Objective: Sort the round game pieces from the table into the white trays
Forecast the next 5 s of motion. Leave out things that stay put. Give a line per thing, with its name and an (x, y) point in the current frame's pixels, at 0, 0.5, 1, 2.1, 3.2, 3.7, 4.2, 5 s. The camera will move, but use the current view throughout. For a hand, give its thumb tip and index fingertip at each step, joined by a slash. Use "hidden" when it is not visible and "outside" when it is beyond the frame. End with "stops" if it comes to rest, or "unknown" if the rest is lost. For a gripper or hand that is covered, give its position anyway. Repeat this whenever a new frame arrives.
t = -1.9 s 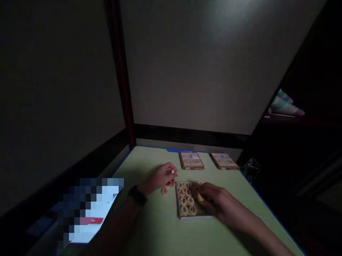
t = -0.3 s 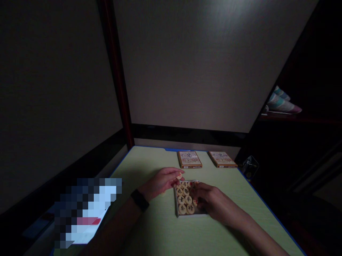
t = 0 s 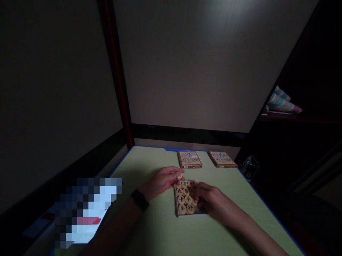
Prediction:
round wooden game piece: (195, 199) hidden hidden (191, 184) stops
round wooden game piece: (180, 176) (183, 182) (194, 192) (195, 199) hidden hidden (193, 191) (193, 191)
round wooden game piece: hidden hidden hidden (174, 178) (189, 188) (201, 192) (200, 200) (195, 200)
left hand: (182, 174)/(184, 172) (186, 179)/(183, 182) (189, 181)/(184, 182) (178, 173)/(182, 177) (191, 189)/(194, 179) (184, 175)/(184, 176) (175, 166)/(175, 170) (167, 163)/(163, 169)
right hand: (205, 203)/(196, 204) (195, 193)/(190, 186) (194, 197)/(192, 194) (200, 203)/(200, 202) (192, 192)/(187, 182) (197, 198)/(198, 195) (203, 206)/(205, 205) (206, 201)/(204, 205)

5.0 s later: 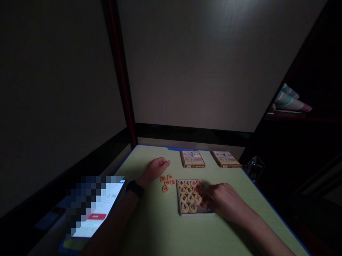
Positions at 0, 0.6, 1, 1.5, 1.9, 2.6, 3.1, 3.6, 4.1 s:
round wooden game piece: (162, 178) (162, 178) (163, 177) (164, 172) (188, 193) (204, 197) (203, 199) hidden hidden
left hand: (170, 162)/(166, 168) (167, 180)/(170, 176) (160, 183)/(165, 179) (164, 175)/(165, 175) (190, 201)/(194, 185) (168, 170)/(170, 171) (170, 174)/(170, 173) (166, 173)/(170, 173) (169, 181)/(172, 177)
right hand: (209, 200)/(207, 205) (208, 193)/(204, 198) (204, 189)/(207, 195) (204, 187)/(206, 193) (192, 199)/(182, 188) (209, 201)/(197, 195) (210, 202)/(200, 196) (205, 202)/(192, 190) (208, 203)/(198, 195)

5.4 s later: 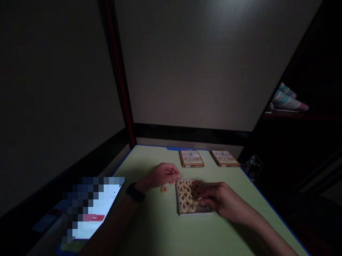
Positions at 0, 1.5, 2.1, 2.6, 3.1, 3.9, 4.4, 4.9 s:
round wooden game piece: (200, 200) (199, 207) stops
round wooden game piece: (164, 182) (164, 182) (164, 182) (161, 182) (162, 181) (190, 188) (201, 202) (201, 204)
left hand: (183, 177)/(178, 178) (172, 169)/(167, 174) (163, 188)/(165, 180) (161, 187)/(166, 183) (160, 187)/(165, 183) (193, 193)/(190, 185) (178, 165)/(176, 168) (176, 166)/(175, 169)
right hand: (198, 201)/(199, 207) (204, 206)/(204, 215) (204, 201)/(206, 210) (200, 194)/(201, 201) (199, 194)/(197, 197) (192, 195)/(186, 185) (203, 201)/(198, 202) (204, 203)/(200, 209)

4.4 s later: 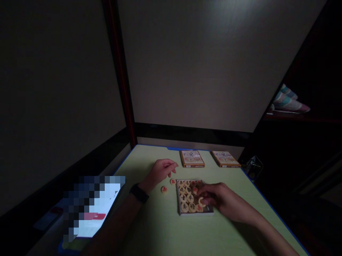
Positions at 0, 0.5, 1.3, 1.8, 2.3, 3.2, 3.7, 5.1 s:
round wooden game piece: (202, 202) (202, 204) (204, 200) (204, 199) hidden hidden (202, 190) (202, 190)
round wooden game piece: (164, 189) (164, 189) (164, 189) (164, 189) (165, 188) (192, 188) (208, 202) (208, 206)
left hand: (179, 165)/(177, 168) (177, 166)/(176, 169) (178, 167)/(177, 171) (176, 168)/(175, 172) (164, 196)/(165, 185) (196, 195)/(195, 188) (174, 171)/(177, 171) (175, 178)/(176, 179)
right hand: (204, 201)/(199, 201) (204, 203)/(201, 209) (205, 204)/(198, 209) (205, 204)/(201, 211) (203, 199)/(202, 207) (193, 188)/(196, 188) (208, 202)/(204, 206) (213, 205)/(214, 211)

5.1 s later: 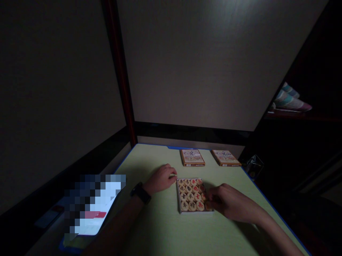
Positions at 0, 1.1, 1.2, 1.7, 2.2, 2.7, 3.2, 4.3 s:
round wooden game piece: (173, 180) (173, 180) (173, 180) (173, 180) (173, 180) (171, 179) (185, 185) (207, 206)
left hand: (175, 177)/(176, 178) (174, 177)/(176, 178) (175, 177)/(176, 178) (175, 177)/(176, 178) (174, 180)/(177, 178) (171, 183)/(174, 181) (189, 189)/(190, 182) (182, 178)/(183, 183)
right hand: (213, 203)/(214, 209) (209, 198)/(217, 210) (210, 202)/(217, 211) (211, 203)/(218, 213) (214, 202)/(217, 211) (208, 198)/(213, 208) (195, 193)/(186, 182) (208, 209)/(201, 205)

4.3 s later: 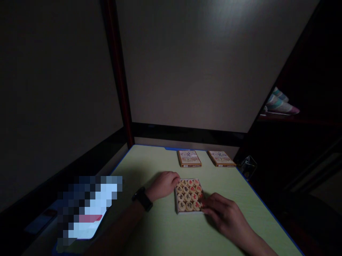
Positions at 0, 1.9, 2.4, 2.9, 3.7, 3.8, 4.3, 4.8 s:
printed box lid: (221, 159) (221, 159) (221, 160) (216, 173) (189, 191) (188, 193) (188, 195) (188, 197)
left hand: (179, 179)/(180, 184) (174, 176)/(175, 181) (177, 176)/(178, 181) (177, 173)/(174, 181) (179, 174)/(179, 182) (179, 175)/(179, 183) (183, 187)/(178, 185) (180, 191)/(177, 185)
right hand: (204, 209)/(198, 205) (190, 173)/(180, 152) (213, 159)/(218, 154) (217, 169)/(213, 163) (185, 187)/(186, 180) (187, 188)/(187, 181) (196, 195)/(197, 184) (195, 199)/(195, 186)

